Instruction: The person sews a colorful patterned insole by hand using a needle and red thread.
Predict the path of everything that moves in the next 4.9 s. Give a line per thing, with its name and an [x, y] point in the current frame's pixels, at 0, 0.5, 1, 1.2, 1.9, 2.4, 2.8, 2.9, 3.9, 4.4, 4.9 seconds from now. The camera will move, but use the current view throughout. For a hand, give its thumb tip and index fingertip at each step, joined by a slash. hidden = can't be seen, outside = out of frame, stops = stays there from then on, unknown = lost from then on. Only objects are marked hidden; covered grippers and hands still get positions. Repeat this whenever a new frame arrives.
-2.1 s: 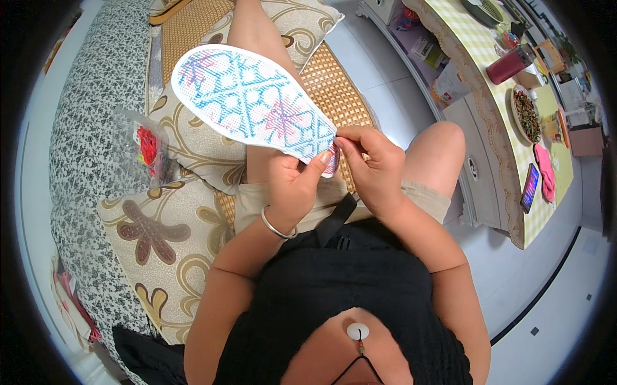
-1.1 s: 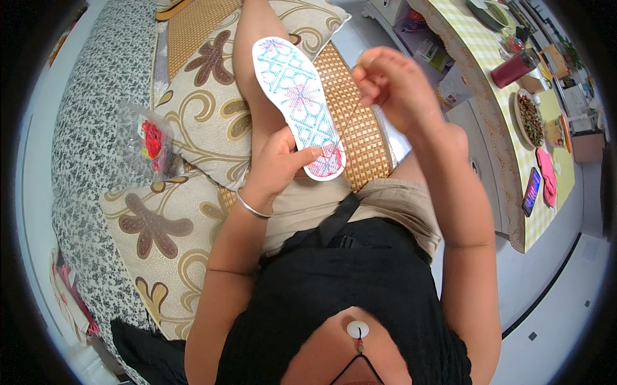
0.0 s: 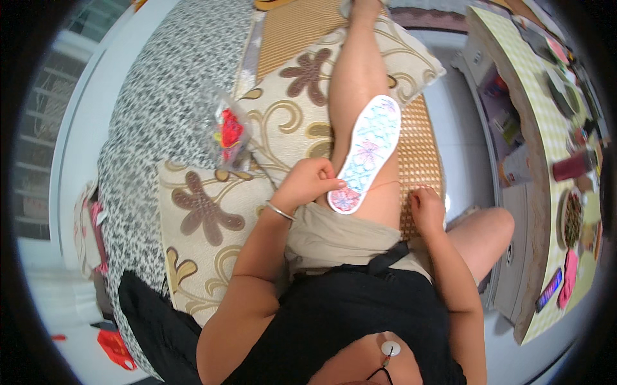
needle with red thread: [412, 192] [417, 194] [425, 196] [426, 197] [411, 189] [432, 209] stops
yellow thread snips: hidden hidden hidden hidden [205, 124] [381, 207] [401, 208] [402, 207] [373, 214] [362, 207] [362, 205]
left hand: [342, 186]/[330, 184] [251, 164]/[246, 169] [212, 131]/[215, 128] [220, 132]/[219, 130] [202, 138]/[196, 136] [366, 224]/[362, 221] [361, 199]/[360, 194] [360, 195]/[359, 192] [355, 189]/[353, 188] stops
right hand: [416, 197]/[418, 196] [424, 195]/[427, 193] [430, 196]/[432, 195] [431, 196]/[433, 195] [420, 188]/[416, 185] [387, 206]/[377, 205] [410, 204]/[401, 201] [410, 205]/[400, 201] [372, 224]/[383, 218] [360, 217]/[375, 216] [359, 215]/[374, 214]

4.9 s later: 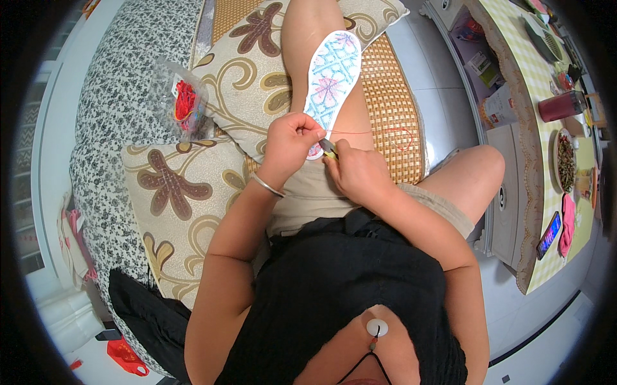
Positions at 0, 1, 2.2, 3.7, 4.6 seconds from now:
colorful embroidered insole: [330, 90] [329, 90] [323, 94] [295, 70] [399, 43]
needle with red thread: [403, 137] [403, 137] [398, 141] [409, 142] [460, 118]
left hand: [322, 133]/[319, 133] [322, 129]/[320, 130] [171, 105]/[167, 109] [266, 114]/[272, 111] [379, 93]/[383, 82]
right hand: [327, 160]/[345, 158] [327, 157]/[344, 155] [402, 143]/[405, 140] [419, 145]/[418, 147] [458, 126]/[463, 128]

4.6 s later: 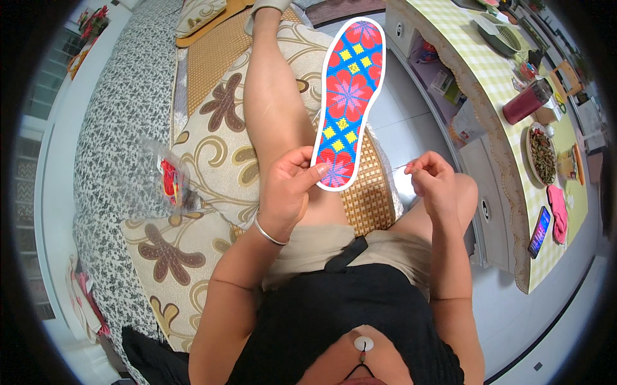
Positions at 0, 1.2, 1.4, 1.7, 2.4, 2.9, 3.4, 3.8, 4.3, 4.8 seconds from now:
colorful embroidered insole: [347, 100] [353, 75] [354, 75] [354, 78] [363, 84] [358, 87] [355, 87] stops
needle with red thread: [406, 167] [385, 117] [393, 121] [425, 108] [386, 112] [386, 112] [381, 111] [378, 114] [380, 115] [376, 108]
left hand: [324, 165]/[328, 153] [361, 109]/[360, 102] [361, 109]/[360, 102] [361, 111]/[358, 105] [368, 118]/[367, 112] [371, 120]/[372, 110] [369, 119]/[367, 106] [365, 116]/[365, 105] [367, 114]/[367, 103] [362, 109]/[369, 102]
right hand: [412, 170]/[417, 170] [390, 117]/[388, 117] [399, 114]/[397, 115] [438, 101]/[435, 97] [387, 112]/[384, 109] [385, 116]/[382, 114] [384, 117]/[379, 114] [383, 117]/[381, 116] [381, 120]/[381, 117] [384, 115]/[381, 112]

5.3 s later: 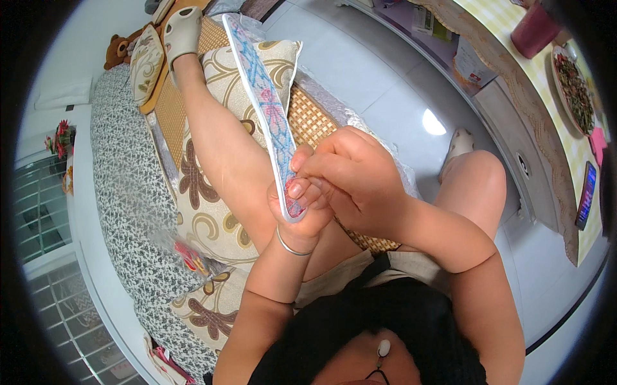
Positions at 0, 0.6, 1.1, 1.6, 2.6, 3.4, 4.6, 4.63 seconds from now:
colorful embroidered insole: [270, 114] [268, 113] [269, 105] [279, 103] [270, 127] [283, 112] [269, 113] [267, 113]
needle with red thread: [294, 176] [295, 177] [315, 160] [334, 155] [285, 182] [321, 159] [302, 150] [302, 150]
left hand: [285, 174]/[292, 165] [285, 177]/[290, 167] [296, 168]/[300, 148] [305, 166]/[299, 142] [275, 158]/[302, 151] [293, 171]/[293, 142] [305, 163]/[302, 145] [302, 162]/[298, 144]
right hand: [317, 175]/[309, 174] [315, 180]/[310, 175] [328, 161]/[321, 157] [333, 156]/[327, 154] [302, 180]/[292, 177] [317, 162]/[312, 160] [319, 155]/[313, 148] [319, 154]/[313, 146]

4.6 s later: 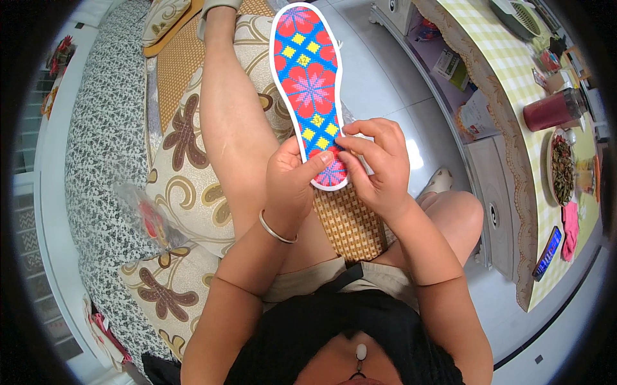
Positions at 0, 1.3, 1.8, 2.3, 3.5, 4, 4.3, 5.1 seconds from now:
colorful embroidered insole: [309, 94] [389, 203] [382, 211] [386, 216] [420, 230] [297, 96] [300, 94] [361, 103]
needle with red thread: [335, 142] [481, 122] [492, 130] [494, 132] hidden [355, 150] [344, 158] [343, 157]
left hand: [328, 154]/[328, 135] [310, 162]/[295, 150] [306, 166]/[289, 155] [311, 168]/[290, 155] [345, 185]/[350, 163] [329, 166]/[331, 153] [330, 166]/[333, 156] [334, 170]/[332, 165]
right hand: [349, 151]/[350, 142] [499, 116]/[495, 113] [511, 126]/[510, 125] [513, 129]/[512, 131] [365, 165]/[360, 157] [364, 159]/[364, 151] [355, 166]/[357, 160] [348, 169]/[354, 168]

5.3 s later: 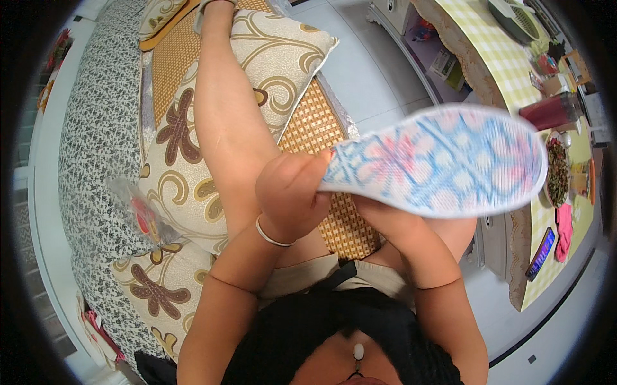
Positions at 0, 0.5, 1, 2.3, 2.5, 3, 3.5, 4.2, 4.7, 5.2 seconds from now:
colorful embroidered insole: [422, 164] [424, 177] [425, 181] [419, 128] [389, 108] [349, 91] [334, 89] [250, 90] [232, 93] [232, 94]
needle with red thread: hidden hidden hidden [344, 168] [345, 162] [377, 145] [403, 132] [347, 152] [294, 178] [294, 180]
left hand: [324, 173]/[331, 152] [321, 188]/[335, 161] [320, 185]/[334, 163] [332, 170]/[338, 159] [332, 164]/[329, 162] [336, 166]/[339, 152] [325, 161]/[331, 147] [274, 163]/[277, 170] [270, 164]/[281, 166] [276, 165]/[291, 159]
right hand: [344, 187]/[342, 161] [371, 177]/[375, 154] [381, 181]/[383, 155] [354, 162]/[357, 151] [356, 159]/[361, 150] [352, 151]/[339, 147] [426, 118]/[422, 117] [356, 159]/[355, 147] [315, 180]/[306, 172] [313, 181]/[304, 174]

